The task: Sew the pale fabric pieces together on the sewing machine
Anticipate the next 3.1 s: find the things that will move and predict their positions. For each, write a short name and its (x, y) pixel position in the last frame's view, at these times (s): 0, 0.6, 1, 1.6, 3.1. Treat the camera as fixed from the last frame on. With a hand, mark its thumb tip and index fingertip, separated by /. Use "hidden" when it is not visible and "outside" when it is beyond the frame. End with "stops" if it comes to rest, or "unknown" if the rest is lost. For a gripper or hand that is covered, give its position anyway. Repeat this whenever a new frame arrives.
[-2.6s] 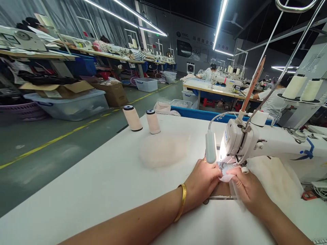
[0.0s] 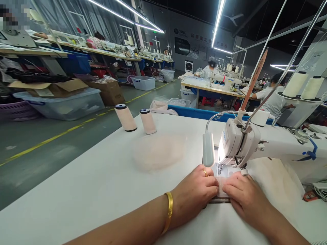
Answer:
sheer pale fabric piece: (221, 185) (221, 182) (221, 178) (220, 175) (219, 179)
left hand: (210, 190)/(215, 198) (212, 185)/(215, 193) (213, 178)/(214, 187) (215, 180)/(215, 173) (216, 194)/(215, 202)
right hand: (233, 190)/(225, 197) (233, 188)/(225, 194) (235, 185)/(224, 188) (232, 184)/(220, 180) (233, 186)/(221, 186)

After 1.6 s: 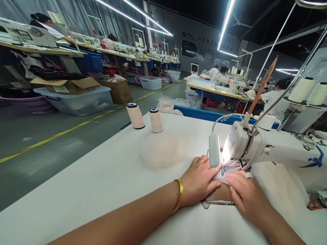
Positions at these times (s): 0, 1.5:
left hand: (218, 181)/(218, 174) (219, 195)/(218, 203)

